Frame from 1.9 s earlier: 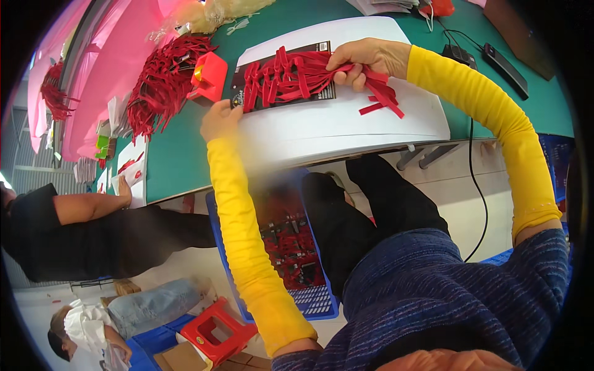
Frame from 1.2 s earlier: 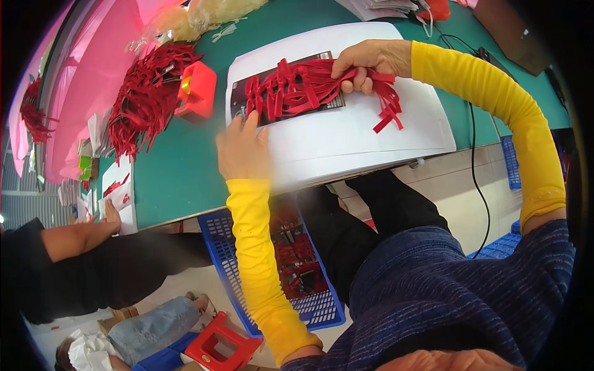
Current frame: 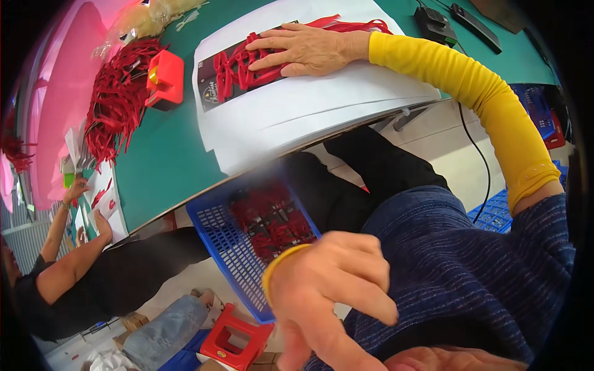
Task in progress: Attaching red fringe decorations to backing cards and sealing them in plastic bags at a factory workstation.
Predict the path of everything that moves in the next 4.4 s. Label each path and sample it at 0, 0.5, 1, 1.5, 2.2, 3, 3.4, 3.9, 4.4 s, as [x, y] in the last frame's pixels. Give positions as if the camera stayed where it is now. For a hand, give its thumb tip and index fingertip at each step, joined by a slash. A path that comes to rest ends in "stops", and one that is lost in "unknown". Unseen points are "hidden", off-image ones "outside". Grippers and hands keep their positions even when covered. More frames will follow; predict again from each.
black cards with red ribbon bows: [258, 65] [249, 70] [257, 58] [257, 58] [254, 49] [279, 32] [279, 32] [255, 42] [249, 54]
white tissue paper sheet: [306, 97] [306, 97] [306, 97] [276, 76] [295, 88] [305, 79] [304, 59] [288, 59] [284, 73]
left hand: [280, 367]/outside [255, 162]/[237, 142] [242, 128]/[228, 108] [200, 129]/[207, 118] [186, 108]/[186, 89] [193, 89]/[189, 71] [192, 89]/[185, 73] [186, 92]/[181, 81] [167, 127]/[169, 125]
right hand: [281, 69]/[252, 68] [279, 88]/[249, 76] [318, 122]/[305, 94] [302, 112]/[257, 118] [217, 58]/[225, 87] [395, 51]/[389, 42] [393, 39]/[393, 34] [249, 94]/[231, 88] [255, 102]/[229, 90]

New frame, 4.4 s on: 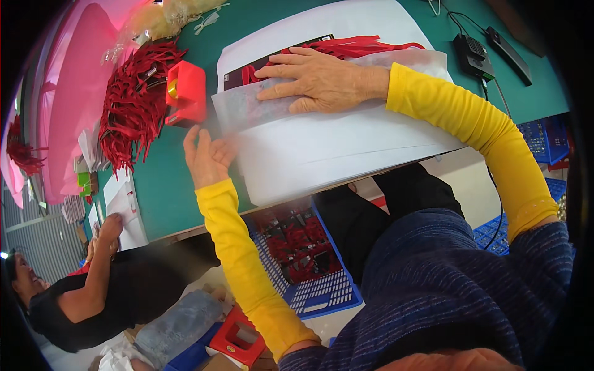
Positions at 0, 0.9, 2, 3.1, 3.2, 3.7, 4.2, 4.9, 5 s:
black cards with red ribbon bows: [283, 63] [315, 53] [323, 52] [377, 43] [372, 44] [369, 46] [375, 46] hidden hidden
white tissue paper sheet: [320, 88] [328, 67] [334, 71] [351, 52] [344, 54] [335, 61] [319, 63] [342, 62] [343, 63]
left hand: [197, 131]/[197, 127] [223, 44]/[213, 29] [227, 82]/[230, 74] [257, 82]/[249, 77] [251, 86]/[246, 81] [228, 117]/[230, 110] [290, 90]/[294, 80] [284, 93]/[297, 71] [286, 92]/[295, 70]
right hand: [288, 112]/[262, 98] [290, 126]/[262, 104] [290, 117]/[266, 98] [303, 59]/[292, 51] [308, 62]/[298, 58] [307, 77]/[310, 79] [312, 79]/[311, 76] [394, 47]/[387, 46] [401, 44]/[400, 46]

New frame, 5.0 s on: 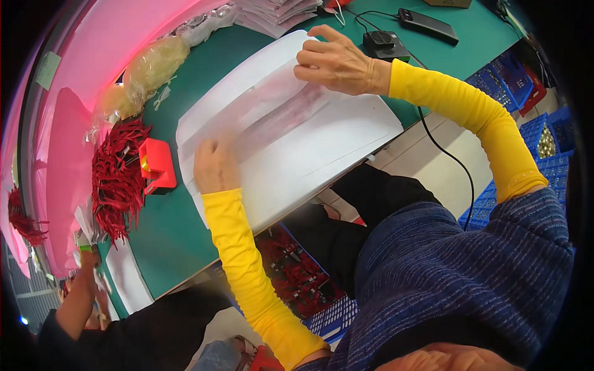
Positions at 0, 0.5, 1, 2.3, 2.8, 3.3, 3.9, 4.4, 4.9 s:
white tissue paper sheet: [269, 107] [272, 106] [281, 100] [258, 109] [257, 113] [255, 121] [256, 120] [257, 122] [262, 119]
left hand: [230, 148]/[229, 128] [232, 140]/[228, 136] [227, 140]/[231, 137] [237, 138]/[241, 132] [220, 158]/[213, 152] [146, 176]/[153, 177] [140, 183]/[143, 183] [147, 191]/[148, 192] [149, 200]/[152, 199]
right hand: [308, 70]/[305, 73] [333, 74]/[328, 77] [362, 74]/[361, 65] [214, 109]/[214, 102] [240, 129]/[223, 119] [240, 136]/[220, 124] [236, 136]/[220, 125] [236, 135]/[221, 124] [241, 133]/[226, 122]

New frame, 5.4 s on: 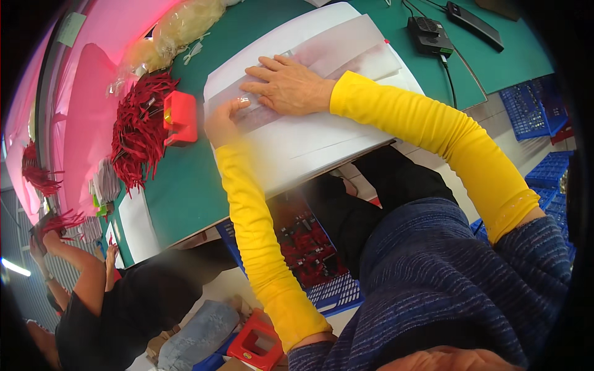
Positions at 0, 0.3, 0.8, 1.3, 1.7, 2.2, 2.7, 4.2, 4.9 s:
white tissue paper sheet: [297, 76] [299, 73] [300, 73] [305, 69] [298, 63] [317, 55] [306, 62] [282, 71] [256, 93]
left hand: [233, 105]/[243, 100] [240, 108]/[249, 105] [247, 112]/[248, 105] [238, 112]/[219, 93] [234, 93]/[235, 85] [278, 77]/[280, 65] [294, 81]/[296, 75] [306, 98]/[304, 88] [228, 116]/[209, 109]
right hand: [263, 97]/[246, 85] [266, 93]/[248, 84] [273, 102]/[256, 110] [259, 115]/[248, 120] [266, 114]/[254, 115] [316, 109]/[297, 91] [361, 43]/[347, 5] [291, 23]/[286, 22] [230, 85]/[242, 89]

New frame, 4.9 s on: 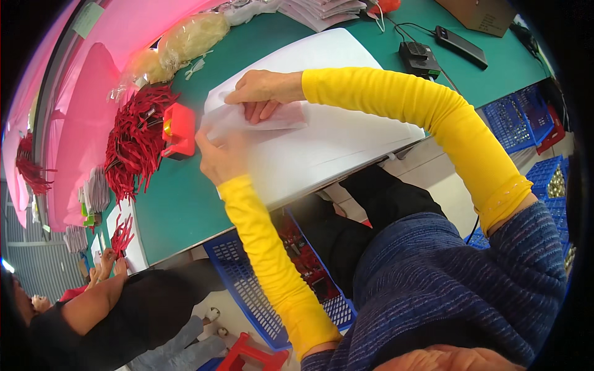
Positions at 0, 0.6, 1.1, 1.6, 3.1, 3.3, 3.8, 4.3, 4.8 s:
white tissue paper sheet: [255, 113] [255, 113] [255, 117] [254, 118] [255, 120] [251, 120] [241, 120] [236, 102] [297, 32]
left hand: [228, 133]/[210, 126] [226, 141]/[208, 126] [217, 149]/[208, 143] [228, 144]/[225, 143] [208, 156]/[206, 161] [201, 160]/[198, 162] [226, 136]/[224, 127] [200, 120]/[204, 114] [244, 34]/[246, 30]
right hand: [232, 104]/[242, 109] [248, 124]/[237, 116] [248, 137]/[227, 125] [249, 142]/[227, 125] [255, 141]/[230, 116] unknown

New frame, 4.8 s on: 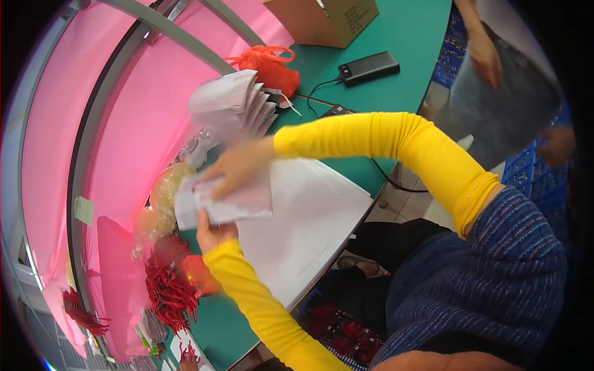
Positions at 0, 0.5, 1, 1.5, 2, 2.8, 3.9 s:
white tissue paper sheet: [226, 198] [174, 126] [220, 109] [215, 113] [208, 117] hidden hidden
left hand: [199, 209]/[200, 200] [156, 146]/[150, 138] [212, 113]/[203, 110] [198, 122]/[190, 119] [187, 182]/[184, 175] [360, 325]/[368, 326] [334, 334]/[335, 331]
right hand: [216, 201]/[205, 183] [158, 129]/[160, 110] [202, 105]/[207, 88] [204, 119]/[202, 103] [198, 128]/[187, 110] [260, 288]/[236, 285] [254, 295]/[232, 285]

